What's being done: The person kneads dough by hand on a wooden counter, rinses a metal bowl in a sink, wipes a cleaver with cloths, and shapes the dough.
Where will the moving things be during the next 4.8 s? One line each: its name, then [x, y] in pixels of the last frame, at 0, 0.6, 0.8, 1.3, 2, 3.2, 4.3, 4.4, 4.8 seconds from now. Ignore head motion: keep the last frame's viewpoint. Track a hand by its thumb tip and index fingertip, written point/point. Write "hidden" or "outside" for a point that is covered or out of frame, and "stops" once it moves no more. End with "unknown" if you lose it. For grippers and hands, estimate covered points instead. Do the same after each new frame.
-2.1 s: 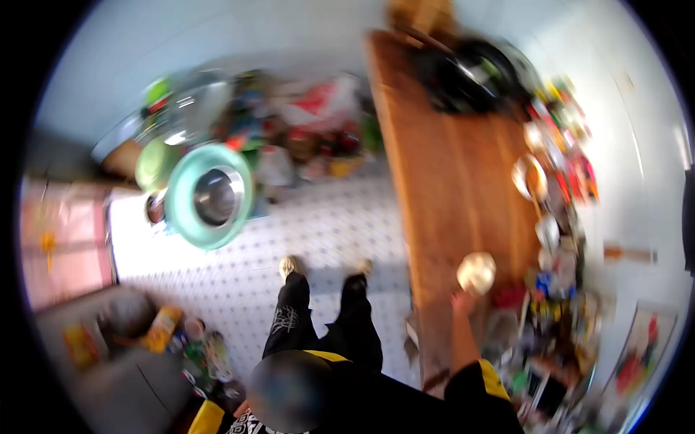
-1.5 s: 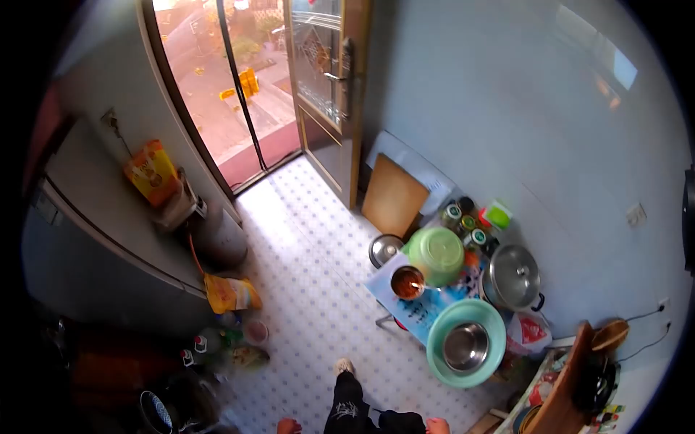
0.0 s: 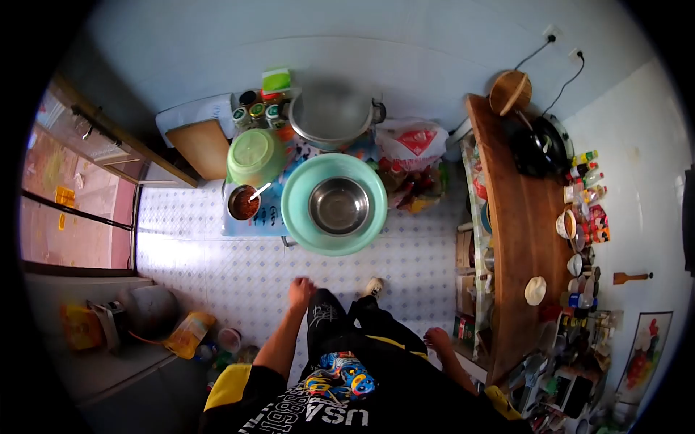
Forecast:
large steel mixing bowl: [339, 205] [352, 201] [424, 260] outside outside outside outside outside outside
left hand: [306, 279]/[309, 279] [338, 223]/[338, 224] [398, 280]/[400, 270] outside outside outside outside outside outside
right hand: [426, 335]/[425, 336] [359, 428]/[359, 429] outside outside outside outside outside outside outside

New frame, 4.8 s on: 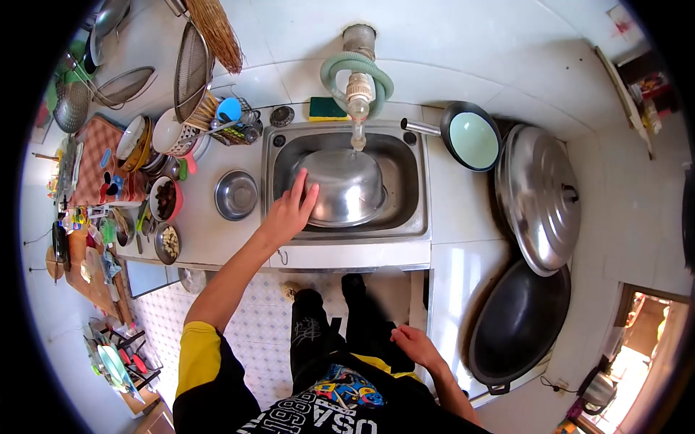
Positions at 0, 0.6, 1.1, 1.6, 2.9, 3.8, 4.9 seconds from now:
large steel mixing bowl: [340, 188] [292, 191] [224, 315] [223, 283] hidden hidden hidden
small steel bowl: [236, 195] [236, 195] [236, 195] hidden [186, 233] [154, 263] hidden
left hand: [301, 200]/[316, 181] [273, 224]/[257, 194] [228, 342]/[223, 332] [231, 304]/[227, 299] [225, 234]/[230, 236] [201, 374]/[204, 369] [140, 396]/[140, 394]
right hand: [394, 331]/[394, 340] [373, 334]/[375, 345] [271, 310]/[274, 317] [220, 228]/[221, 218] [238, 221]/[244, 221] [188, 373]/[190, 368] [115, 370]/[117, 367]

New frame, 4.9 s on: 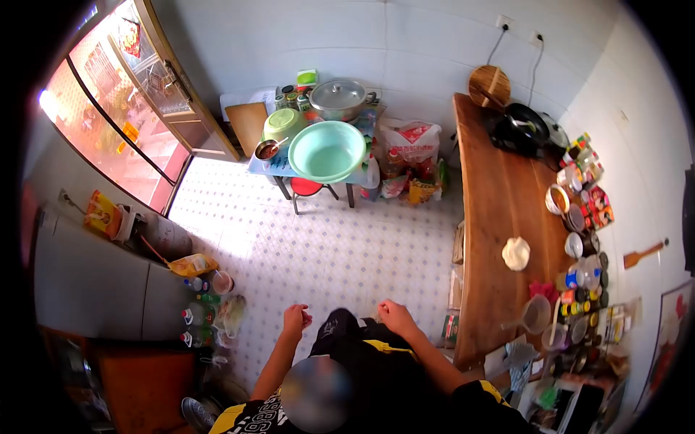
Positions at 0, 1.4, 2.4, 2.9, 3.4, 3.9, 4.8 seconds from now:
mint green plastic basin: [327, 151] [322, 130] [461, 108] [502, 138] [505, 162] [511, 180] [467, 152]
left hand: [303, 307]/[307, 306] [303, 159]/[305, 161] [439, 121]/[431, 130] [488, 151]/[480, 143] [487, 173]/[480, 162] [487, 186]/[481, 177] [443, 172]/[437, 170]
right hand: [378, 308]/[381, 307] [373, 178]/[370, 184] [493, 146]/[497, 151] [537, 167]/[538, 164] [507, 194]/[507, 191] [497, 201]/[497, 199] [467, 167]/[466, 166]

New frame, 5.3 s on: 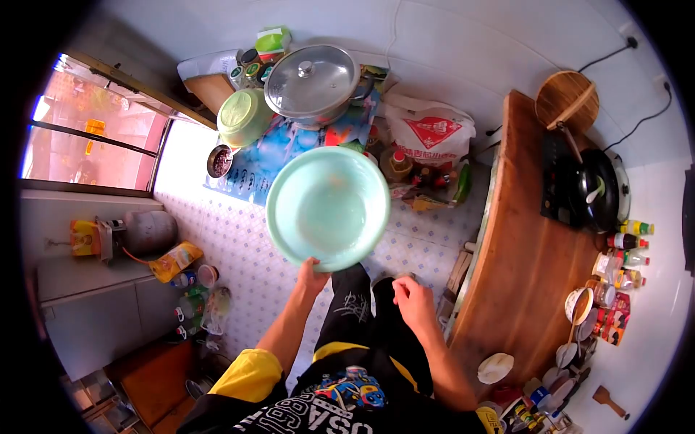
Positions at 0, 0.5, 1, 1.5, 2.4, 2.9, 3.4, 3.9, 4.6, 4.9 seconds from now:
ball of pale dough: [495, 368] [495, 368] [495, 368] [499, 365] [520, 361] [512, 353] [519, 336] [508, 348] [521, 355] [497, 359]
mint green plastic basin: [328, 208] [300, 183] [293, 177] stops
left hand: [319, 261]/[320, 250] [282, 228]/[286, 227] [378, 265]/[375, 281] [501, 359]/[498, 359] [540, 337]/[536, 342] [577, 292]/[572, 288] [527, 314]/[537, 314] stops
right hand: [397, 286]/[397, 285] [388, 290]/[385, 298] [479, 349]/[484, 348] [519, 359]/[516, 363] [532, 365]/[533, 363] [527, 355]/[529, 351] [540, 320]/[537, 323] [517, 357]/[518, 356] [530, 361]/[531, 360] [514, 347]/[518, 346]

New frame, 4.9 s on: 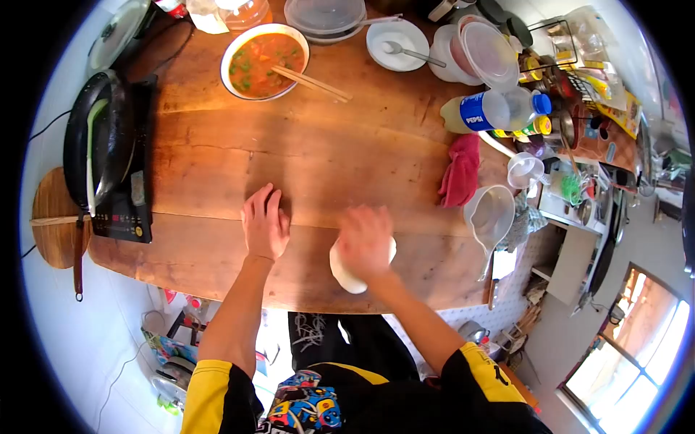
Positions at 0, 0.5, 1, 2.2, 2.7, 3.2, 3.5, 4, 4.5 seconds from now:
clear plastic measuring jug: [490, 215] [490, 215] [484, 210] [570, 290] [594, 246] [592, 210] stops
blue and white zigzag cloth: [528, 220] [528, 220] [528, 220] [528, 220] [528, 220] [528, 220] [528, 220] [530, 217] [507, 214]
red cloth: [460, 170] [460, 170] [460, 170] [511, 202] [513, 217] stops
left hand: [279, 210]/[278, 190] [289, 217]/[290, 198] [348, 262]/[338, 242] [514, 217]/[513, 198] [538, 247]/[541, 237] [538, 274]/[534, 266] [553, 256]/[551, 251] [549, 234]/[551, 225] [527, 225]/[526, 215]
right hand: [340, 234]/[339, 225] [357, 219]/[360, 214] [481, 254]/[488, 252] [564, 314]/[563, 317] [589, 262]/[587, 268] [589, 228]/[588, 231] [600, 233]/[600, 231] [561, 258]/[558, 255] [600, 206]/[596, 209]

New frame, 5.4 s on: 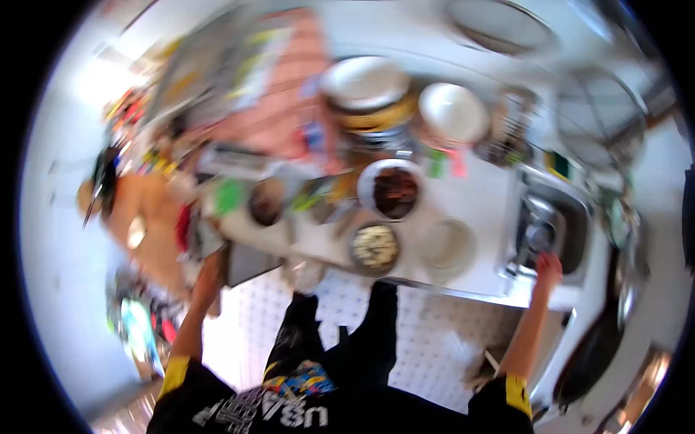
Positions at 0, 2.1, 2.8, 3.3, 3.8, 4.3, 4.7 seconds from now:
blue and white zigzag cloth: [208, 237] [167, 282] [165, 293] [162, 291] [191, 282] [190, 275] [206, 232]
left hand: [221, 275]/[214, 262] [137, 282]/[140, 276] [127, 281]/[133, 269] [137, 307]/[141, 291] [161, 290]/[167, 283] [161, 270]/[161, 260] [175, 233]/[175, 228]
right hand: [553, 255]/[550, 252] [145, 288]/[150, 269] [145, 302]/[146, 285] [122, 288]/[123, 280] [166, 287]/[175, 274] [167, 277]/[168, 261] [188, 233]/[193, 224]

